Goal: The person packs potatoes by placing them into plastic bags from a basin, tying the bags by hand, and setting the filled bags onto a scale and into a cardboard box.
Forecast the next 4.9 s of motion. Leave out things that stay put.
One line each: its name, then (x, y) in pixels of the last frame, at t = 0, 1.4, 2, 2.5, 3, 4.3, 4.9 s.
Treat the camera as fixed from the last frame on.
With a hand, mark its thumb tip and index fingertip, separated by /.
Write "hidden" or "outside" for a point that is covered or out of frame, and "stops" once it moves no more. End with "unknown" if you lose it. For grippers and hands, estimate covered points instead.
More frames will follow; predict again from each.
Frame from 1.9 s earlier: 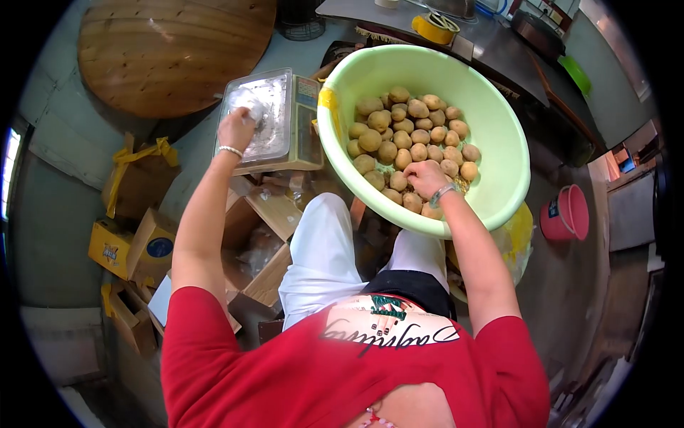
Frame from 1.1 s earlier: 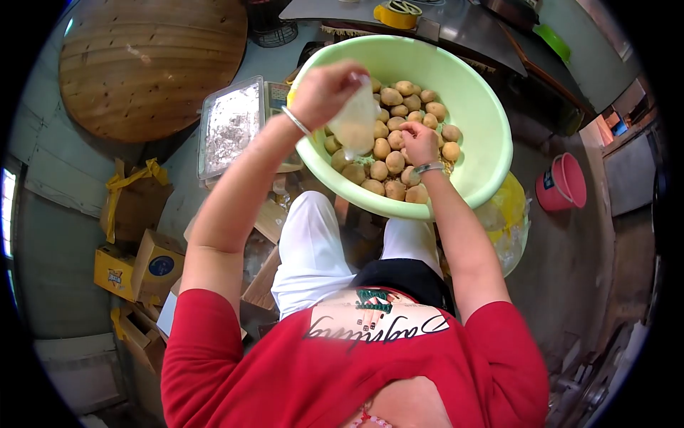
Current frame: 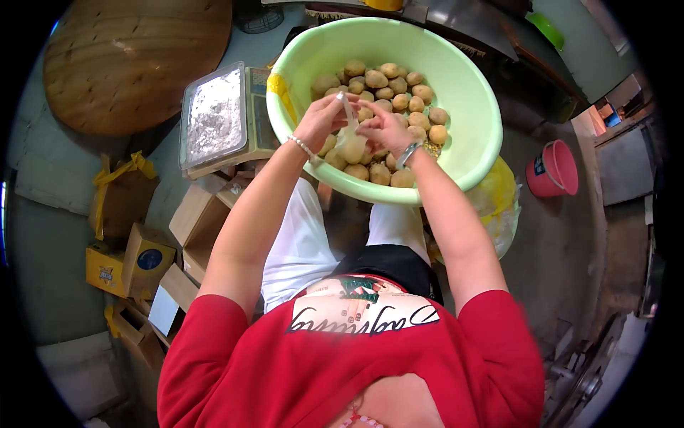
clear plastic bag with potatoes: (351, 139) (369, 147) (354, 144) (352, 140) (364, 135) (353, 156) (358, 158)
left hand: (343, 95)/(356, 99) (372, 124)/(369, 117) (349, 107)/(352, 106) (328, 99)/(328, 97) (354, 107)/(351, 109) (360, 141)/(371, 135) (347, 138)/(351, 139)
right hand: (361, 128)/(358, 113) (378, 111)/(376, 112) (361, 134)/(356, 125) (367, 119)/(360, 121) (385, 109)/(380, 114) (368, 134)/(362, 132) (364, 140)/(359, 137)

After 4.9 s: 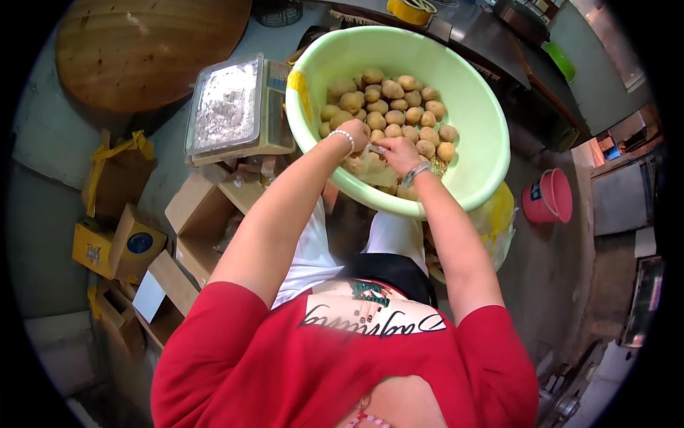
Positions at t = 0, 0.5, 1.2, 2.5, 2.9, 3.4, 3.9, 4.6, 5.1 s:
clear plastic bag with potatoes: (371, 166) (371, 162) (372, 159) (375, 158) (372, 157) (374, 158) (379, 162) (250, 138) (200, 225)
left hand: (362, 145)/(366, 146) (379, 143)/(378, 142) (377, 136)/(375, 142) (379, 136)/(382, 136) (365, 136)/(367, 136) (376, 128)/(378, 131) (386, 148)/(379, 146) (231, 100)/(241, 102) (188, 213)/(192, 214)
right hand: (380, 149)/(374, 146) (386, 138)/(381, 141) (387, 142)/(389, 130) (391, 130)/(390, 129) (391, 133)/(390, 135) (386, 134)/(386, 136) (391, 129)/(390, 131) (377, 145)/(377, 152) (375, 151)/(376, 157)

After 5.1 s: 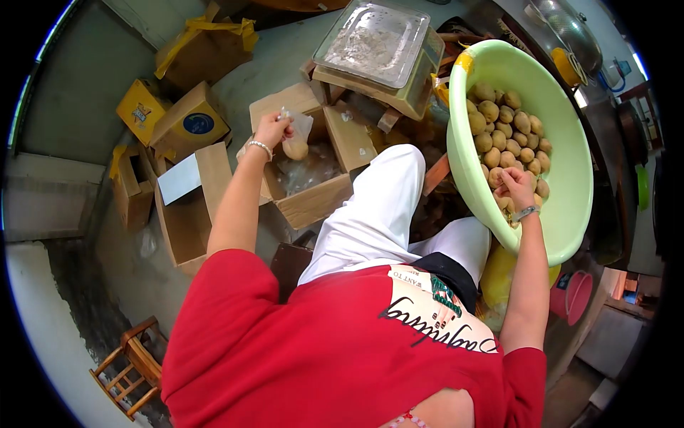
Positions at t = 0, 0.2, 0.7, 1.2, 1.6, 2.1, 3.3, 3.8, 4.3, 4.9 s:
clear plastic bag with potatoes: (296, 137) (289, 147) (294, 168) hidden hidden hidden hidden hidden hidden hidden
open brown cardboard box of bagged potatoes: (308, 156) (308, 156) (308, 156) (308, 156) (297, 147) (282, 141) (282, 156) (289, 144) (279, 144) (277, 146)
left hand: (291, 118)/(293, 121) (281, 137)/(282, 139) (293, 175)/(291, 176) (301, 175)/(296, 173) (302, 195)/(299, 193) (293, 182)/(293, 181) (281, 197)/(267, 195) (287, 178)/(284, 175) (270, 177)/(260, 171) (231, 156)/(229, 150)
right hand: (503, 171)/(500, 175) (500, 171)/(497, 175) (496, 177)/(494, 182) (495, 177)/(493, 182) (492, 178)/(491, 182) (491, 179)/(489, 184) (487, 180)/(486, 182) (486, 186)/(486, 185) (497, 192)/(499, 192) (485, 181)/(485, 180)

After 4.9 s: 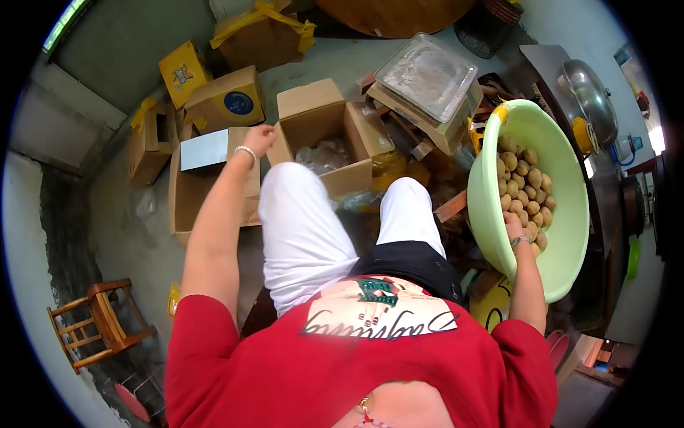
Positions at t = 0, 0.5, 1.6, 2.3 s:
yellow tape roll with scissors: (584, 135) (584, 135) (583, 133) (565, 95)
left hand: (279, 137)/(276, 132) (330, 185)/(330, 167) (326, 200)/(323, 190) (326, 199)/(324, 193)
right hand: (496, 219)/(495, 219) (496, 217)/(493, 215) (584, 147)/(591, 135) (565, 110)/(572, 100)

